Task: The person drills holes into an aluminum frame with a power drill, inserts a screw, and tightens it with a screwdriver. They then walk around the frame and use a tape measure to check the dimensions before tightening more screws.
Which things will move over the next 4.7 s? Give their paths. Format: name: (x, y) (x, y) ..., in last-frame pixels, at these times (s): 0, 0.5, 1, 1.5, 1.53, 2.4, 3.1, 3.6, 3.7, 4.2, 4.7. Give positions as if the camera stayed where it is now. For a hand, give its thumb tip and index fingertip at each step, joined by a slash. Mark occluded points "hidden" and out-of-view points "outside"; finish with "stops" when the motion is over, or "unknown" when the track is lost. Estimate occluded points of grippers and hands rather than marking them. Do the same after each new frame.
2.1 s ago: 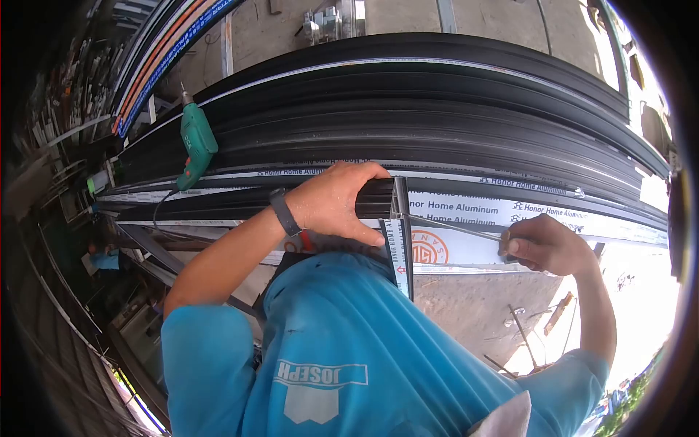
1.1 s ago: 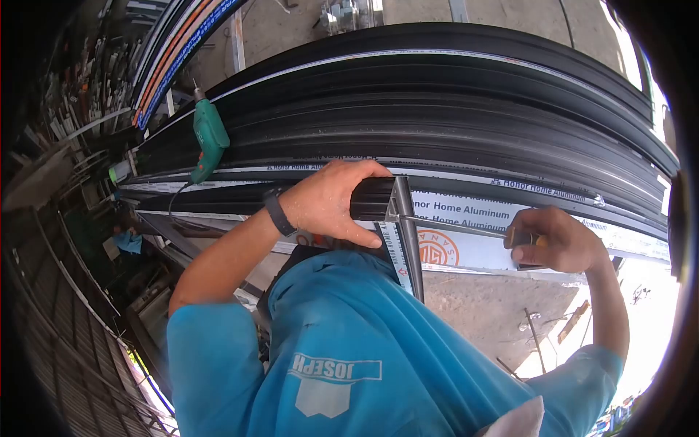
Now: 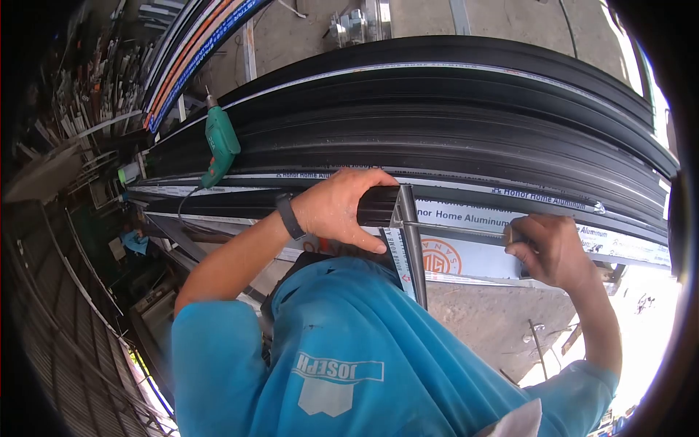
black and yellow screwdriver: (497, 234) (495, 244) (496, 236) (497, 233) (497, 232) (500, 232) (497, 238) (502, 231) (505, 224) (505, 221) (494, 242)
right hand: (506, 247)/(520, 238) (505, 252)/(516, 252) (508, 247)/(516, 243) (512, 236)/(521, 233) (514, 239)/(523, 228) (511, 246)/(519, 231) (509, 248)/(523, 253) (514, 242)/(527, 234) (516, 240)/(530, 218) (513, 243)/(532, 225) (503, 255)/(516, 247)

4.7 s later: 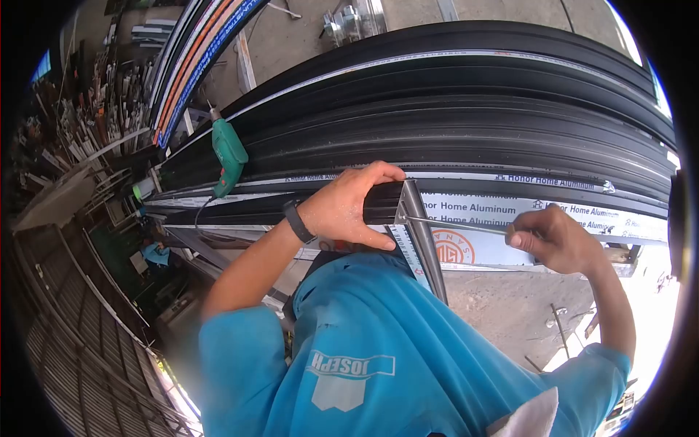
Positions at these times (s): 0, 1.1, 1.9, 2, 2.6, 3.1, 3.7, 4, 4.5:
black and yellow screwdriver: (498, 232) (504, 201) (502, 202) (503, 207) (512, 214) hidden hidden hidden (509, 210)
left hand: (389, 245)/(401, 175) (386, 247)/(398, 179) (388, 246)/(398, 180) (389, 246)/(400, 180) (591, 218)/(587, 196) (586, 245)/(587, 230) (581, 236)/(573, 217) (592, 237)/(574, 244) (587, 234)/(576, 234)
right hand: (508, 244)/(522, 235) (516, 218)/(530, 187) (514, 219)/(527, 190) (512, 216)/(526, 201) (646, 211)/(628, 156) (406, 254)/(422, 218) stops

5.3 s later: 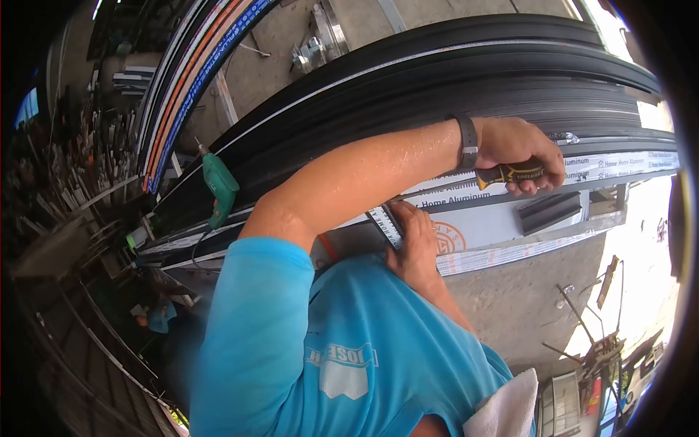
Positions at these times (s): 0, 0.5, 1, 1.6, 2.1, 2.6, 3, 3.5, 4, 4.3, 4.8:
black and yellow screwdriver: (476, 180) (475, 179) (473, 178) (473, 183) (470, 175) (471, 182) (477, 173) (391, 318) (379, 283) (374, 269) (368, 254)
left hand: (554, 180)/(547, 189) (538, 177)/(535, 177) (552, 177)/(550, 186) (544, 184)/(543, 186) (539, 156)/(540, 161) (540, 176)/(539, 166) (531, 187)/(536, 160) (362, 345)/(372, 332) (303, 322)/(287, 314) (254, 308)/(235, 303) (240, 278)/(244, 273)
right hand: (393, 245)/(397, 206) (392, 245)/(396, 206) (390, 243)/(394, 208) (390, 242)/(393, 209) (390, 243)/(394, 210) (391, 245)/(395, 211) (393, 244)/(398, 211) (389, 260)/(409, 230) (389, 286)/(378, 269) (375, 260)/(367, 250) (359, 275)/(361, 263)

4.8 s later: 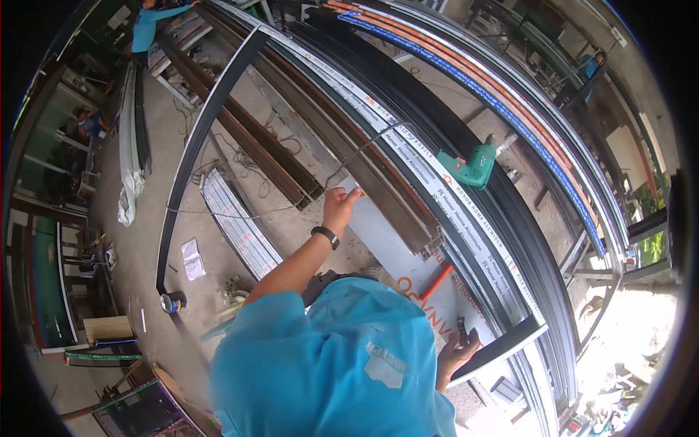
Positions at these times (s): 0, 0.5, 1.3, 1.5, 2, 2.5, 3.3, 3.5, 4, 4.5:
green corded power drill: (475, 166) (475, 166) (475, 166) (475, 166) (475, 166) (475, 166) (475, 166) (465, 163) (542, 151) (595, 345)
long brown aluminum profile: (339, 137) (324, 138) (300, 98) (303, 102) (305, 103) (409, 163) stops
left hand: (360, 188)/(351, 188) (368, 183)/(363, 178) (390, 168)/(363, 149) (391, 175)/(361, 157) (386, 181)/(356, 165) (516, 216)/(528, 191) (519, 189)/(509, 161) (499, 173)/(474, 140) (584, 165)/(569, 114) (607, 372)/(649, 292)
right hand: (458, 332)/(474, 329) (399, 241)/(418, 206) (420, 220)/(433, 191) (416, 225)/(429, 198) (421, 257)/(436, 227) (525, 356)/(544, 354) (496, 345)/(507, 334) (492, 343)/(501, 332) (506, 275)/(538, 235) (580, 331)/(580, 303)

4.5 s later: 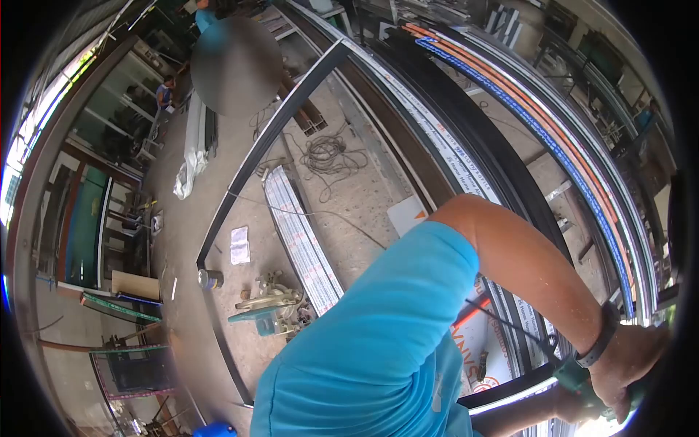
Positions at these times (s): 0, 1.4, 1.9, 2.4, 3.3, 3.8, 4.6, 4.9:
green corded power drill: (603, 391) (535, 411) (529, 412) (527, 416) (532, 414) (537, 411) stops
right hand: (592, 378)/(599, 352) (554, 423)/(544, 413) (551, 423)/(542, 411) (543, 430)/(538, 418) (547, 425)/(542, 413) stops

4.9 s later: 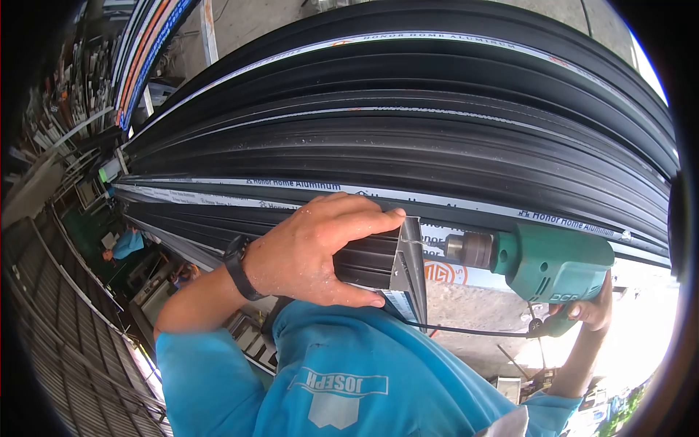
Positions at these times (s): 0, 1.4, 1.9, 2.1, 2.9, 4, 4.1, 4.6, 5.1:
green corded power drill: (547, 263) (546, 276) (535, 286) (529, 288) (526, 284) (527, 284) (527, 284) (557, 266) (568, 261)
left hand: (373, 299)/(404, 216) (376, 305)/(408, 222) (379, 302)/(413, 217) (378, 301)/(413, 218) (382, 304)/(418, 221) (384, 304)/(429, 219) (384, 305)/(430, 220) (384, 304)/(420, 221) (385, 302)/(419, 218)
right hand: (568, 308)/(575, 239) (565, 328)/(579, 249) (555, 343)/(570, 261) (550, 344)/(563, 266) (549, 326)/(555, 261) (550, 326)/(558, 260) (550, 327)/(559, 261) (581, 316)/(583, 236) (592, 317)/(590, 229)

